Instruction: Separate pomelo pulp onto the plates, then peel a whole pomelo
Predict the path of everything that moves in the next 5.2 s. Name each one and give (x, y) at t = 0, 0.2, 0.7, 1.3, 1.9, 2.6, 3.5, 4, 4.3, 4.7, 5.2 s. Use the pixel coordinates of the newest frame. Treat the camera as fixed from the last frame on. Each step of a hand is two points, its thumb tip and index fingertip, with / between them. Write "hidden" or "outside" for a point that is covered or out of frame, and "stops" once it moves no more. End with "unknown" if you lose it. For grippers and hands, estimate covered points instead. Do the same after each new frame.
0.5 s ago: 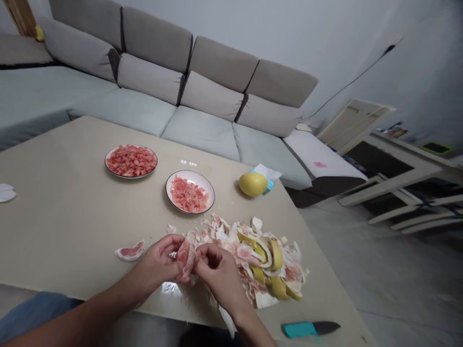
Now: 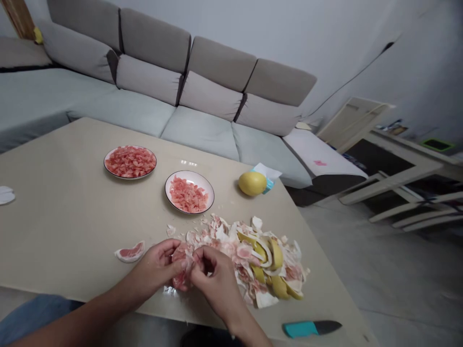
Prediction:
pink pomelo segment with thin membrane: (183, 265) (185, 266) (183, 260) (181, 260) (173, 241) (176, 248) (176, 250) (174, 246) (174, 243) (173, 237) (173, 235)
left hand: (193, 263)/(189, 259) (192, 263)/(191, 261) (189, 257)/(190, 268) (191, 269)/(189, 255) (182, 245)/(183, 243) (184, 255)/(184, 245) (185, 259)/(183, 250) (182, 254)/(180, 247) (182, 251)/(176, 245) (175, 238)/(174, 233) (175, 240)/(174, 231)
right hand: (192, 266)/(193, 270) (199, 267)/(199, 268) (192, 263)/(194, 262) (190, 255)/(188, 253) (197, 213)/(195, 220) (180, 257)/(180, 245) (185, 252)/(186, 252) (180, 249)/(181, 248) (185, 241)/(184, 240) (189, 237)/(185, 232) (188, 230)/(184, 228)

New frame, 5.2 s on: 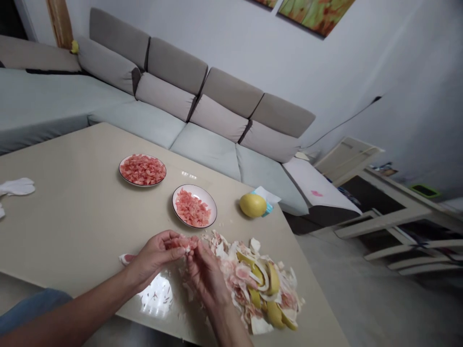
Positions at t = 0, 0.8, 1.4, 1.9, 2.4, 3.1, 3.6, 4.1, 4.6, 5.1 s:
pink pomelo segment with thin membrane: (183, 245) (179, 253) (183, 252) (179, 242) (171, 241) (166, 248) (166, 248) (169, 238) (169, 236) (167, 242)
left hand: (186, 249)/(184, 241) (186, 261)/(181, 251) (191, 256)/(188, 251) (185, 247)/(178, 240) (182, 241)/(182, 239) (173, 258)/(175, 264) (177, 254)/(172, 261) (181, 238)/(176, 248) (178, 236)/(175, 246) (180, 244)/(175, 255)
right hand: (198, 242)/(193, 240) (184, 263)/(187, 251) (197, 255)/(193, 248) (194, 247)/(190, 241) (184, 245)/(185, 240) (177, 258)/(177, 257) (183, 244)/(179, 250) (197, 214)/(196, 212) (190, 230)/(184, 220) (180, 242)/(178, 241)

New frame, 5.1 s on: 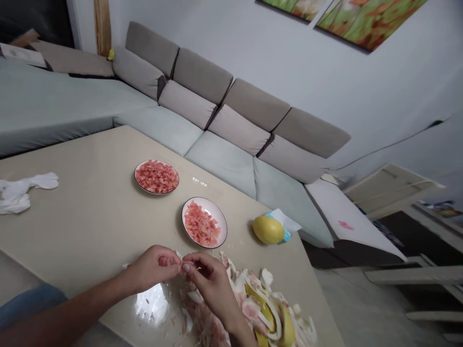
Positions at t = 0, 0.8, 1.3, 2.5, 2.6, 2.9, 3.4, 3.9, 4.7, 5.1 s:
pink pomelo segment with thin membrane: (171, 261) (170, 266) (168, 259) (171, 258) (170, 252) (178, 262) (182, 283) (177, 283) (179, 281) (176, 285)
left hand: (184, 266)/(177, 276) (180, 271)/(181, 276) (184, 263)/(180, 275) (179, 249)/(176, 253) (177, 244)/(175, 249) (186, 270)/(188, 262) (189, 295)/(185, 279) (187, 283)/(191, 275) (186, 302)/(187, 276) (188, 277)/(183, 278)
right hand: (185, 265)/(183, 262) (196, 275)/(191, 268) (213, 241)/(211, 234) (191, 283)/(186, 291) (189, 288)/(184, 297) (197, 298)/(193, 298) (196, 281)/(190, 288) (193, 288)/(185, 292) (205, 279)/(202, 273) (189, 292)/(185, 290)

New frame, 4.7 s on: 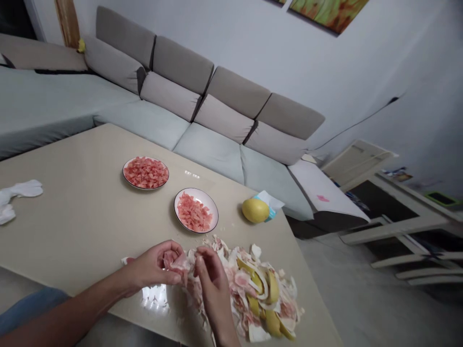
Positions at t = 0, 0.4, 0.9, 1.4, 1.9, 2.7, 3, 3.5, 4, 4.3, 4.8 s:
pink pomelo segment with thin membrane: (175, 263) (173, 267) (173, 269) (169, 269) (164, 264) (164, 266) (164, 265) (170, 257) (179, 262) (183, 265) (183, 278)
left hand: (182, 279)/(182, 258) (183, 258)/(179, 260) (182, 261)/(176, 261) (177, 258)/(177, 252) (173, 248)/(173, 248) (182, 263)/(178, 270) (183, 256)/(172, 269) (172, 241)/(177, 251) (174, 245)/(182, 249) (185, 285)/(193, 254) (179, 279)/(184, 284)
right hand: (198, 259)/(196, 254) (185, 272)/(182, 271) (186, 268)/(183, 269) (186, 267)/(182, 271) (193, 268)/(190, 269) (186, 273)/(180, 269) (205, 231)/(199, 228) (203, 225)/(197, 217) (183, 268)/(181, 262) (189, 273)/(187, 264) (199, 284)/(191, 276)

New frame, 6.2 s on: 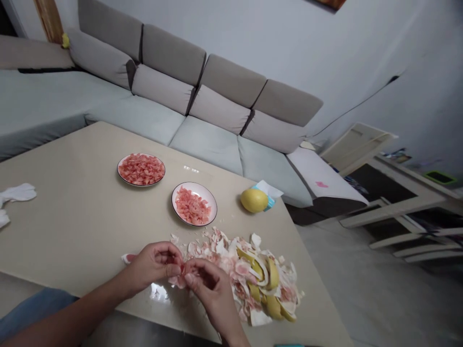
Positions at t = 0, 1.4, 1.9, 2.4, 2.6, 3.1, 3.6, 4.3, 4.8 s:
pink pomelo segment with thin membrane: (179, 274) (178, 267) (173, 270) (173, 265) (169, 266) (169, 267) (170, 267) (171, 267) (181, 229)
left hand: (183, 270)/(179, 263) (180, 261)/(179, 256) (183, 268)/(182, 272) (180, 257)/(177, 269) (180, 254)/(179, 266) (180, 255)/(181, 258) (179, 252)/(180, 269) (181, 259)/(177, 258) (197, 216)/(193, 223)
right hand: (185, 275)/(183, 270) (190, 255)/(183, 252) (194, 257)/(188, 258) (191, 260)/(192, 246) (208, 265)/(198, 275) (186, 267)/(183, 262) (184, 268)/(184, 252) (182, 261)/(179, 263) (207, 217)/(200, 221)

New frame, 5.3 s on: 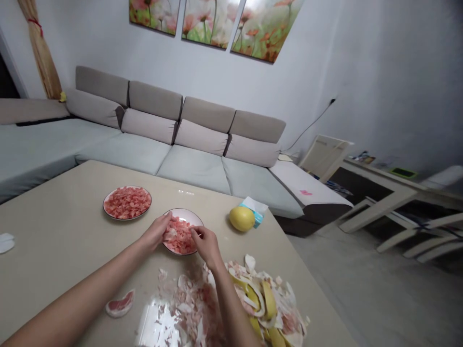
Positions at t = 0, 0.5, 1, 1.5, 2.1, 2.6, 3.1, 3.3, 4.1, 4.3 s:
pink pomelo segment with thin membrane: (169, 233) (162, 279) (157, 290) (157, 300) (160, 309) (159, 305) (151, 302) (149, 306) (147, 317) (145, 316)
left hand: (175, 212)/(179, 222) (166, 278)/(168, 266) (161, 295)/(159, 272) (161, 308)/(163, 292) (164, 315)/(158, 303) (163, 310)/(157, 305) (162, 304)/(163, 305) (158, 307)/(162, 312) (156, 315)/(157, 324) (155, 316)/(153, 323)
right hand: (191, 230)/(187, 232) (168, 280)/(171, 276) (166, 293)/(170, 273) (165, 300)/(165, 292) (173, 294)/(169, 306) (176, 294)/(172, 299) (170, 291)/(166, 295) (169, 292)/(165, 297) (159, 311)/(157, 305) (165, 306)/(160, 307)

